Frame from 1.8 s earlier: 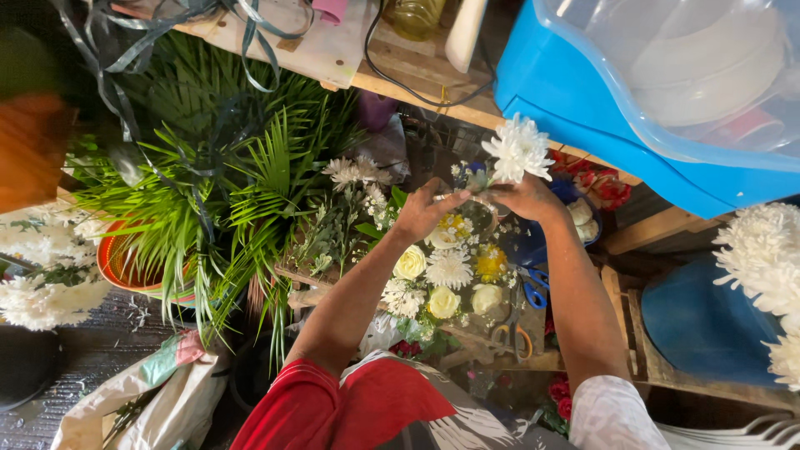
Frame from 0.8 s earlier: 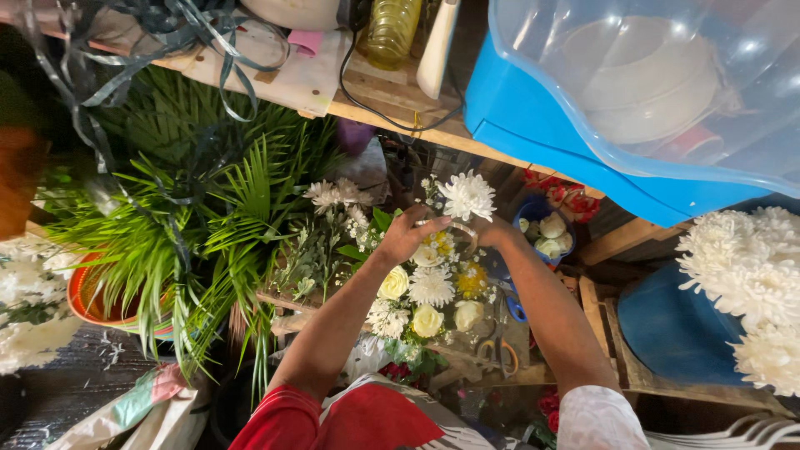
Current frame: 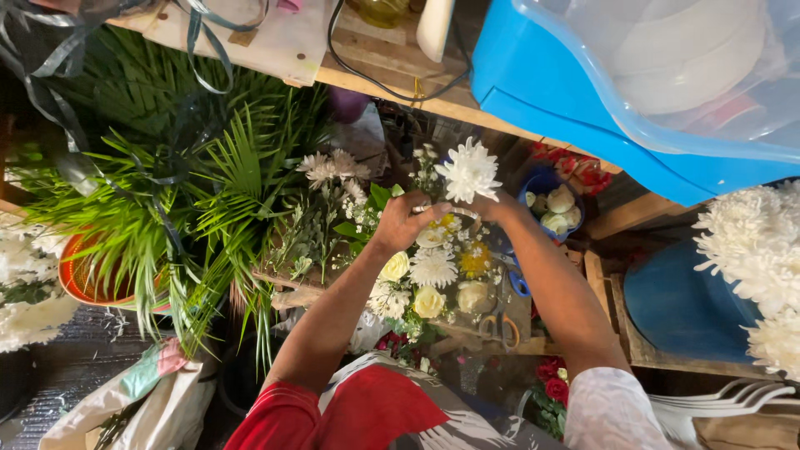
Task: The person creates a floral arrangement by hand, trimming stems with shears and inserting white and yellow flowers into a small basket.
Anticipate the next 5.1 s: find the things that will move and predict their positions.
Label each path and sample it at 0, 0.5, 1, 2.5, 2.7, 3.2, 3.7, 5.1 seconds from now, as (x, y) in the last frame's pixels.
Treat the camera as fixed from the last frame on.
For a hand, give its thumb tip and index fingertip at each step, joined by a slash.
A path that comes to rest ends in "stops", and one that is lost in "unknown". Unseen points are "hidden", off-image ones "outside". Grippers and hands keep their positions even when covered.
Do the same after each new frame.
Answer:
large white chrysanthemum stem: (470, 172) (451, 181) (453, 184) (498, 181) stops
full white chrysanthemum stem: hidden hidden hidden hidden (334, 172) (311, 170) (351, 185) (431, 285)
left hand: (458, 208)/(439, 213) (443, 212)/(423, 222) (441, 207)/(429, 209) (375, 298)/(384, 248) (329, 241)/(333, 234) (315, 228)/(308, 225) (338, 256)/(328, 247) (380, 321)/(383, 318)
right hand: (436, 200)/(468, 181) (451, 198)/(468, 176) (461, 208)/(468, 197) (472, 368)/(471, 366) (477, 368)/(476, 371) (452, 373)/(451, 364) (491, 338)/(501, 333) (385, 365)/(398, 379)

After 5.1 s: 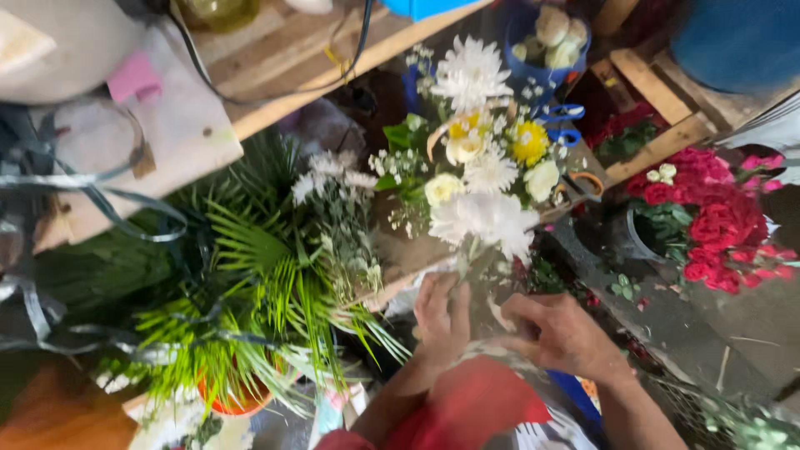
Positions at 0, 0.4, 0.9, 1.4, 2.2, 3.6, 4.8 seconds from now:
full white chrysanthemum stem: (485, 222) (535, 209) (581, 183) (618, 166) (551, 184) (380, 290) (617, 322)
orange-handled shears: (574, 183) (574, 183) (574, 183) (574, 183) (574, 183) (563, 175) (635, 204)
left hand: (464, 285)/(464, 278) (505, 280)/(501, 267) (554, 261)/(552, 253) (571, 240)/(572, 240) (528, 239)/(541, 253) (453, 266)/(467, 263) (634, 289)/(634, 253)
right hand: (501, 325)/(522, 328) (550, 274)/(586, 239) (623, 262)/(644, 277) (614, 226)/(622, 234) (571, 232)/(581, 236) (563, 199)/(578, 175) (648, 220)/(623, 209)

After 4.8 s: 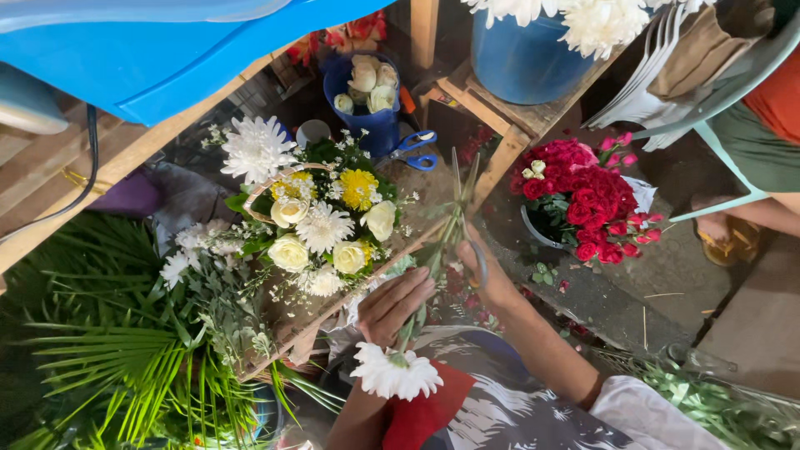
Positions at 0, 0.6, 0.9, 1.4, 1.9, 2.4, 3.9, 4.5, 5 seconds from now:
full white chrysanthemum stem: (396, 371) (395, 356) (305, 330) (356, 296) (343, 256) (191, 306) (374, 355) (265, 384) (310, 396)
orange-handled shears: (460, 225) (454, 223) (443, 223) (426, 206) (426, 206) (426, 206) (426, 206) (433, 202) (455, 246)
left hand: (425, 327)/(432, 287) (428, 308)/(430, 281) (371, 314)/(365, 304) (394, 294)/(369, 280) (384, 292)/(380, 319) (282, 297)/(298, 289) (383, 374)/(383, 321) (310, 329)/(333, 326) (315, 304)/(302, 295)
right hand: (461, 243)/(457, 230) (455, 237)/(446, 273) (463, 240)/(471, 230) (391, 271)/(387, 288) (412, 288)/(406, 290) (416, 316)/(434, 327) (437, 317)/(408, 309) (429, 216)/(437, 201) (453, 254)/(455, 253)

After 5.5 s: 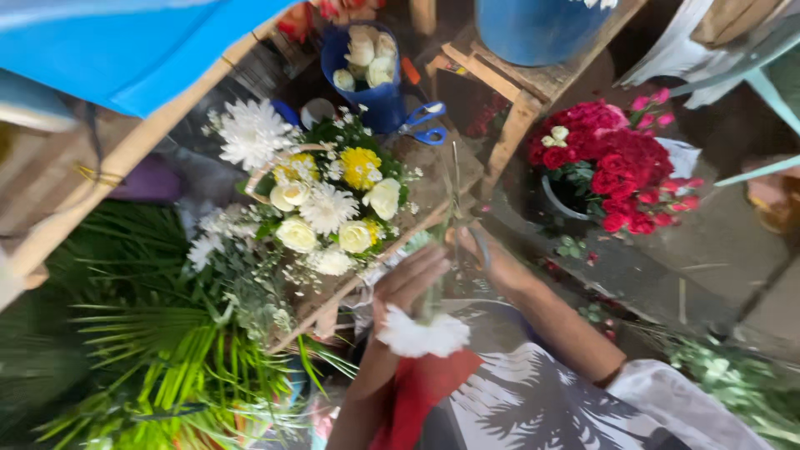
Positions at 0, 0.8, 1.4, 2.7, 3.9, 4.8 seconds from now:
full white chrysanthemum stem: (424, 333) (267, 381) (243, 326) (308, 225) (319, 220) (310, 229)
orange-handled shears: (460, 219) (440, 185) (432, 198) stops
left hand: (442, 289)/(450, 264) (353, 308)/(352, 305) (294, 281)/(299, 291) (328, 213)/(323, 222) (334, 218)/(331, 218) (336, 210)/(321, 210)
right hand: (450, 222)/(449, 220) (446, 194)/(458, 193) (325, 243)/(318, 238) (345, 246)/(351, 234) (346, 257)/(353, 246) (427, 248)/(431, 249)

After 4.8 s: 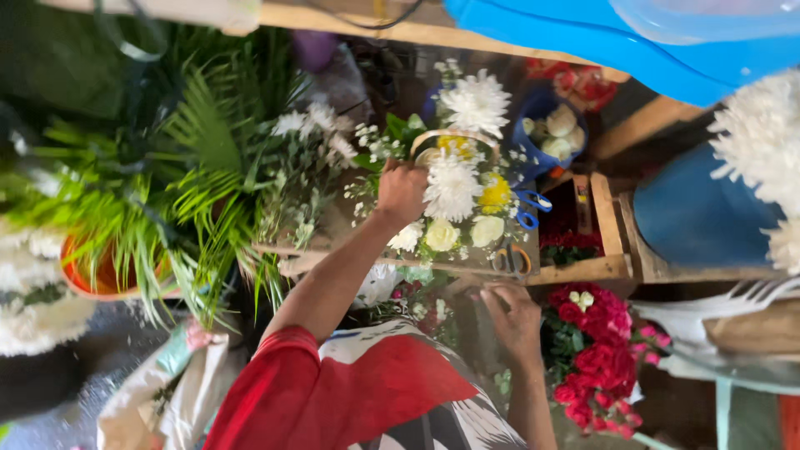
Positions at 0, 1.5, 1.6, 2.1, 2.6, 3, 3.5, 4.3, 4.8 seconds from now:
smaller white chrysanthemum stem: (290, 125) (290, 125) (302, 131) (311, 104) (363, 185) (576, 228) (449, 284) (350, 228) (432, 228)
orange-handled shears: (510, 254) (510, 319) (518, 319) (546, 305) (528, 312) (511, 322) (484, 319) (483, 328) (497, 383)
left hand: (430, 198)/(422, 187) (293, 217)/(283, 226) (291, 218)/(279, 215) (285, 219)/(288, 228) (353, 255)/(371, 277) (481, 316)/(483, 330) (448, 316)/(447, 293) (376, 244)/(373, 236) (428, 281)/(430, 269)
right hand: (486, 291)/(487, 294) (499, 321)/(503, 326) (502, 322)/(508, 332) (521, 307)/(532, 309) (477, 310)/(505, 300) (480, 308)/(484, 307) (464, 325)/(463, 318) (476, 344)/(482, 323) (472, 398)/(482, 387)

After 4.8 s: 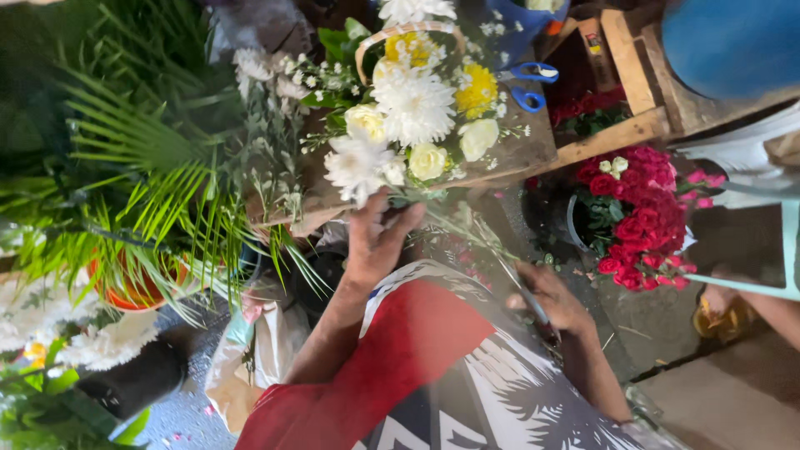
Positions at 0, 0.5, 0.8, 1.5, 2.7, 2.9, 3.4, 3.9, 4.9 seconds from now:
smaller white chrysanthemum stem: (361, 167) (452, 183) (417, 170) (146, 130) (348, 39) (351, 41) (355, 47) (369, 37) (360, 18)
orange-handled shears: (520, 285) (544, 213) (515, 218) (506, 240) (467, 237) (463, 240) (457, 247) (455, 251) (447, 237)
left hand: (415, 208)/(413, 194) (477, 238)/(465, 222) (453, 233)/(446, 240) (236, 117)/(240, 122) (355, 77)/(341, 85) (352, 84)/(338, 81) (352, 76)/(341, 85) (353, 70)/(343, 67) (276, 186)/(275, 187)
right hand: (498, 305)/(507, 291) (495, 258)/(515, 237) (478, 256)/(492, 245) (486, 264)/(493, 259) (472, 261)/(469, 264) (469, 253)/(472, 265) (462, 265)/(467, 269) (461, 269)/(462, 276) (450, 256)/(452, 258)

